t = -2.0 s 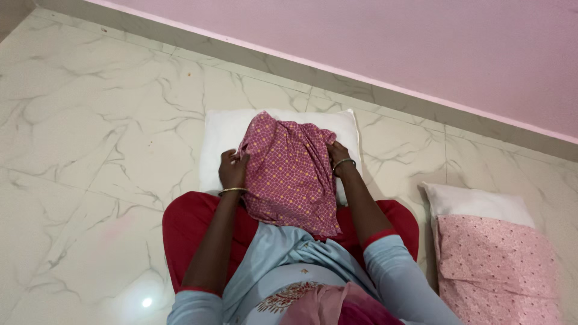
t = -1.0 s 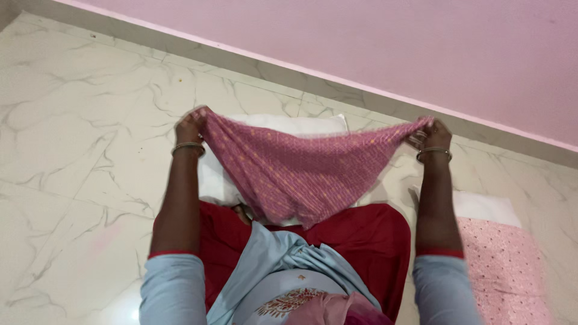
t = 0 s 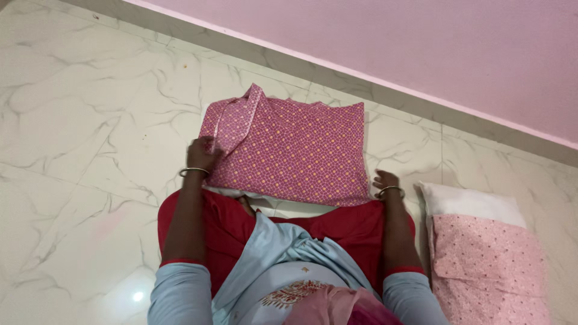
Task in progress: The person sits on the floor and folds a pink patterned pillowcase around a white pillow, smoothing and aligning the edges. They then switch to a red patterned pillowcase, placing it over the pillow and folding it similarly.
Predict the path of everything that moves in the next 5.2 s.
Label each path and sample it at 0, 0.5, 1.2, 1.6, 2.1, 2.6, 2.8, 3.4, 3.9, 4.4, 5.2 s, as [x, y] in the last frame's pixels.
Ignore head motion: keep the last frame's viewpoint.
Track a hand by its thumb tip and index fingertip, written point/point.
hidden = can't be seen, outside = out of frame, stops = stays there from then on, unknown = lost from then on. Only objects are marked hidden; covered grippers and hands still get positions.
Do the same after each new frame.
dark pink patterned pillowcase: [291, 150] [289, 148] [286, 156] [287, 154] [294, 152] [282, 143] [284, 136] [303, 120] [298, 129] [288, 147] [254, 141]
left hand: [223, 151]/[212, 139] [219, 161]/[214, 160] [239, 106]/[234, 103] [210, 144]/[200, 149] [211, 154]/[201, 155] [210, 170]/[197, 175] [194, 147]/[191, 136] [195, 93]/[191, 85] [210, 156]/[212, 145] [214, 170]/[214, 156] [217, 145]/[208, 159]
right hand: [375, 168]/[372, 170] [365, 175]/[368, 178] [308, 182]/[316, 160] [336, 154]/[344, 141] [382, 92]/[391, 93] [359, 177]/[361, 180] [408, 171]/[404, 164] [421, 110]/[405, 107] [410, 176]/[399, 168] [374, 147]/[371, 155] [286, 196]/[291, 175]

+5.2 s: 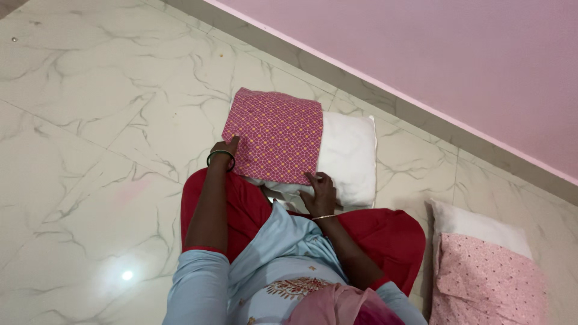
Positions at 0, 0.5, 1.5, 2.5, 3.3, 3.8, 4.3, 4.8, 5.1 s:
dark pink patterned pillowcase: [275, 135] [284, 137] [316, 142] [312, 154] [311, 153] [311, 150] [316, 147] [313, 150] [313, 154]
left hand: [238, 135]/[227, 147] [247, 149]/[246, 149] [272, 76]/[264, 66] [269, 170]/[263, 154] [275, 177]/[264, 180] [267, 181]/[258, 179] [289, 157]/[282, 162] [291, 161]/[291, 160] [281, 183]/[276, 184]
right hand: [300, 192]/[307, 172] [334, 192]/[333, 186] [388, 110]/[427, 90] [349, 188]/[366, 176] [340, 193]/[360, 179] [340, 195]/[361, 179] [322, 188]/[342, 173] [285, 213]/[288, 197] [321, 213]/[327, 201]

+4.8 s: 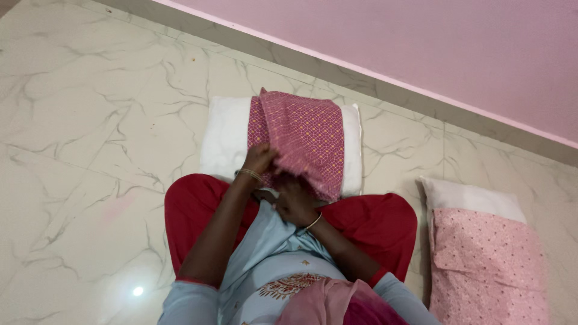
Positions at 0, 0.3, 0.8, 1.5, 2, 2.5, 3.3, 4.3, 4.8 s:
left hand: [278, 154]/[278, 154] [272, 178]/[267, 179] [284, 173]/[278, 177] [285, 176]/[277, 159] [270, 106]/[265, 99] [259, 106]/[247, 93] [266, 182]/[256, 181] [285, 173]/[282, 129] [283, 178]/[278, 131]
right hand: [277, 206]/[278, 191] [313, 202]/[317, 189] [316, 204]/[328, 181] [331, 199]/[342, 179] [337, 198]/[337, 179] [333, 199]/[338, 179] [333, 164]/[342, 150] [301, 154]/[311, 137] [321, 131]/[333, 119]

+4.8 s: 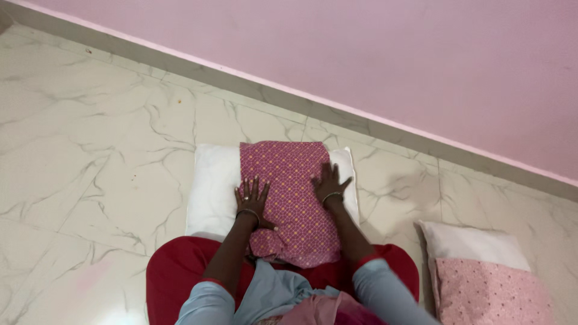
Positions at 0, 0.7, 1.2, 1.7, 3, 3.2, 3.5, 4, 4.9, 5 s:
dark pink patterned pillowcase: [289, 199] [289, 200] [288, 188] [294, 181] [289, 180] [291, 179] [294, 176] [295, 178] [288, 179] [289, 179]
white pillow: [273, 196] [273, 196] [277, 192] [280, 178] [289, 185] [290, 183] [294, 181] [294, 182] [287, 181] [287, 181]
left hand: [275, 233]/[267, 182] [278, 227]/[269, 181] [265, 230]/[273, 192] [250, 203]/[249, 185] [277, 244]/[269, 192] [273, 234]/[255, 186] [273, 226]/[241, 194] [269, 237]/[246, 192] [283, 220]/[270, 190] [287, 240]/[275, 196]
right hand: [313, 177]/[325, 163] [285, 224]/[295, 198] [288, 211]/[294, 188] [303, 210]/[321, 196] [301, 216]/[317, 195] [302, 219]/[323, 199] [315, 217]/[337, 203] [312, 217]/[336, 204] [284, 245]/[287, 233] [306, 217]/[307, 208]

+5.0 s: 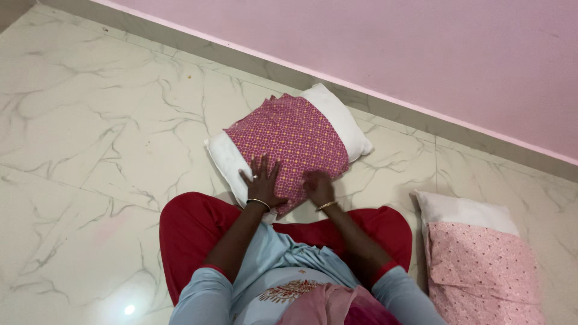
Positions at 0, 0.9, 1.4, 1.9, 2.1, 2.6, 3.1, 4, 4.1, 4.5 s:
white pillow: [288, 148] [297, 148] [302, 155] stops
left hand: [287, 203]/[276, 161] [264, 205]/[271, 157] [285, 194]/[290, 150] [271, 206]/[276, 159] [272, 206]/[276, 160] [274, 208]/[275, 164] [282, 198]/[283, 150] [283, 197]/[281, 151] [282, 197]/[278, 152] [253, 199]/[245, 156]
right hand: [305, 184]/[306, 176] [313, 186]/[333, 158] [311, 181]/[319, 161] [295, 183]/[309, 154] [296, 183]/[309, 155] [298, 187]/[312, 159] [298, 195]/[312, 165] [292, 168]/[303, 147] [294, 169]/[306, 148] [338, 170]/[359, 161]

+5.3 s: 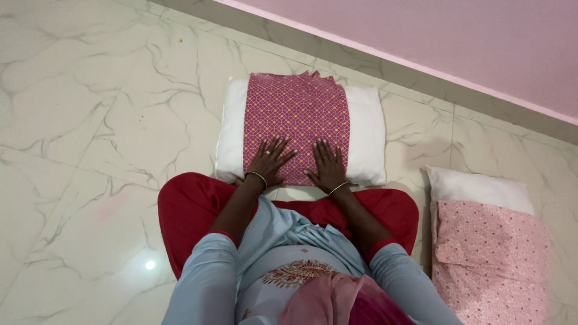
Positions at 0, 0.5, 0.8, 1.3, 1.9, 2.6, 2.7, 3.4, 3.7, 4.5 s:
left hand: [286, 182]/[296, 149] [279, 184]/[285, 142] [276, 182]/[276, 139] [295, 186]/[294, 144] [283, 183]/[292, 144] [281, 188]/[281, 141] [285, 187]/[288, 143] [272, 179]/[270, 132] [271, 177]/[268, 135] [275, 179]/[275, 125]
right hand: [304, 170]/[315, 143] [305, 174]/[325, 142] [307, 175]/[329, 141] [292, 182]/[306, 150] [301, 181]/[316, 147] [289, 182]/[309, 147] [284, 183]/[302, 148] [296, 172]/[307, 144] [306, 169]/[306, 145] [297, 192]/[305, 152]

